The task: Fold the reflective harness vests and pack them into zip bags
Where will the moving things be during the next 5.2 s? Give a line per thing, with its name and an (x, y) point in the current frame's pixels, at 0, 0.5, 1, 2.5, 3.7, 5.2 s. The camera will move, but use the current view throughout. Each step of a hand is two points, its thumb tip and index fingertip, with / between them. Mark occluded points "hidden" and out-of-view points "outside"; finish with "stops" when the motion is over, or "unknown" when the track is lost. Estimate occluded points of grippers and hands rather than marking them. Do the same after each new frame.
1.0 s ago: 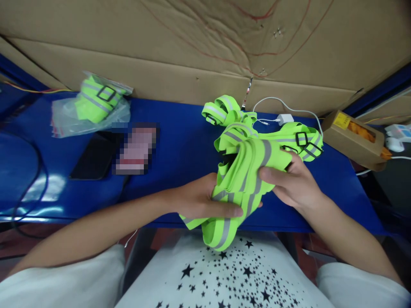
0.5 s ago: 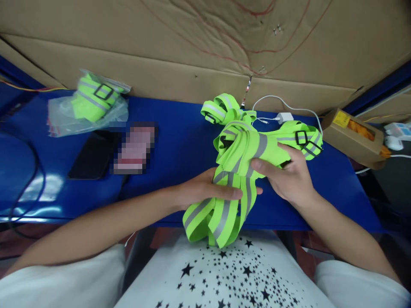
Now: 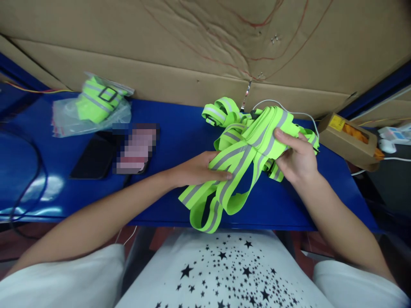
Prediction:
neon green reflective harness vest: (244, 158) (239, 172) (228, 193) (235, 176) (233, 177) (234, 163)
left hand: (236, 177)/(236, 170) (237, 198)/(248, 169) (232, 173)/(240, 174) (242, 195)/(239, 143) (209, 168)/(242, 164) (228, 177)/(252, 171)
right hand: (272, 132)/(271, 123) (253, 172)/(249, 152) (243, 194)/(227, 172) (232, 181)/(234, 153) (241, 177)/(224, 168) (238, 171)/(237, 166)

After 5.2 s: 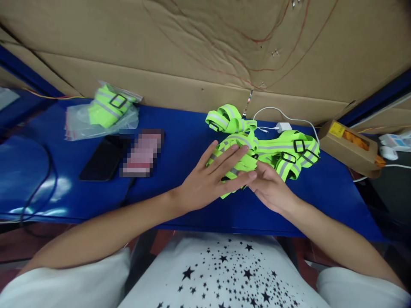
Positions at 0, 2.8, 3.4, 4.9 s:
neon green reflective harness vest: (236, 168) (253, 160) (262, 157) (244, 184)
right hand: (240, 175)/(239, 171) (257, 164)/(260, 151) (268, 164)/(271, 145) (247, 185)/(245, 176)

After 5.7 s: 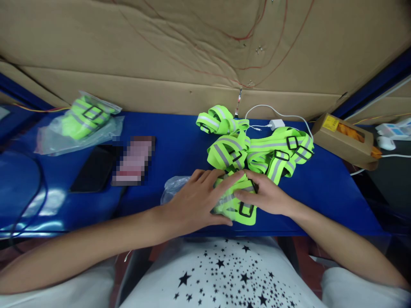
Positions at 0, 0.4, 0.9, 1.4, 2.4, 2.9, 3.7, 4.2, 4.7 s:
neon green reflective harness vest: (236, 200) (234, 188) (235, 188) (225, 195) (229, 204) (227, 193) (223, 201) (228, 202) (222, 198)
clear plastic zip bag: (187, 192) (185, 189) (184, 189) (195, 183) (203, 175) (195, 167) (213, 192) (223, 205) (214, 198)
left hand: (231, 224)/(243, 173) (234, 212)/(247, 171) (233, 210)/(248, 172) (223, 200)/(230, 179) (224, 194)/(240, 176) (217, 187)/(235, 174) (228, 226)/(239, 186) (240, 226)/(236, 204) (237, 224)/(232, 188)
right hand: (234, 193)/(232, 183) (233, 187)/(237, 173) (234, 190)/(239, 181) (238, 208)/(231, 201) (241, 210)/(232, 217) (240, 198)/(226, 197) (243, 201)/(235, 181) (241, 212)/(242, 199) (236, 209)/(231, 191)

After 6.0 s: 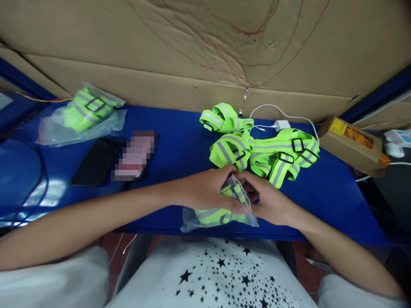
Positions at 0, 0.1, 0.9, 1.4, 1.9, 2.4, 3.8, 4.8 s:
neon green reflective harness vest: (222, 208) (224, 208) (218, 211) (219, 223) (214, 225) (210, 210) (192, 204) (196, 206)
clear plastic zip bag: (220, 210) (224, 210) (219, 212) (226, 224) (224, 223) (222, 205) (198, 194) (202, 196)
left hand: (248, 214)/(241, 184) (245, 217)/(242, 182) (258, 211)/(248, 184) (238, 230)/(237, 212) (242, 226)/(238, 212) (241, 187)/(240, 185) (210, 157)/(213, 169) (211, 163)/(216, 165)
right hand: (237, 210)/(231, 185) (242, 213)/(232, 185) (237, 203)/(244, 195) (243, 192)/(232, 190) (237, 211)/(235, 193) (230, 212)/(223, 186) (238, 183)/(239, 181) (239, 188)/(242, 190)

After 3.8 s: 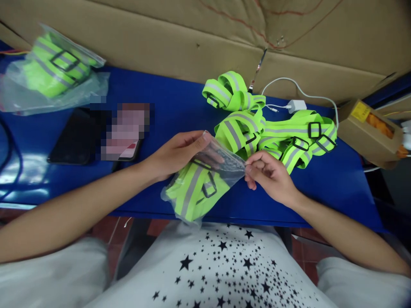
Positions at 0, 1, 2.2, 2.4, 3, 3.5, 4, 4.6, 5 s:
neon green reflective harness vest: (196, 190) (200, 192) (202, 196) (202, 199) (202, 199) (203, 200) (204, 202) stops
clear plastic zip bag: (202, 180) (207, 182) (208, 187) (208, 190) (207, 193) (209, 194) (210, 196) stops
left hand: (218, 137)/(219, 152) (220, 144)/(224, 148) (223, 157)/(229, 157) (224, 160)/(230, 160) (221, 163)/(228, 162) (223, 162)/(225, 165) (224, 164)/(227, 168) (225, 165)/(226, 169) (227, 166)/(226, 171)
right hand: (247, 169)/(248, 167) (248, 174)/(251, 177) (244, 175)/(248, 177) (244, 177)/(247, 178) stops

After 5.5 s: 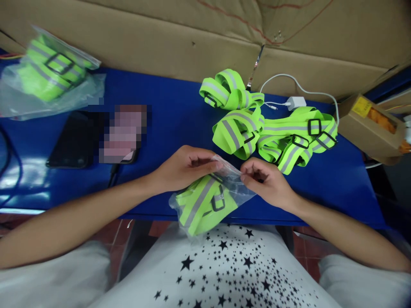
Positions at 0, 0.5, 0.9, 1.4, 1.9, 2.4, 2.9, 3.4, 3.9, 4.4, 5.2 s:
clear plastic zip bag: (210, 198) (210, 198) (210, 198) (212, 200) (213, 203) (214, 205) (216, 204) (216, 204) (217, 203) (218, 204) (218, 210)
left hand: (225, 166)/(225, 171) (226, 166)/(227, 171) (226, 168)/(226, 173) (226, 170)/(229, 173) (228, 174)/(233, 177) (229, 178)/(234, 176) (227, 171)/(228, 172) (230, 174)/(229, 175) (224, 172)/(233, 165) (223, 177)/(237, 171) (225, 186)/(239, 175)

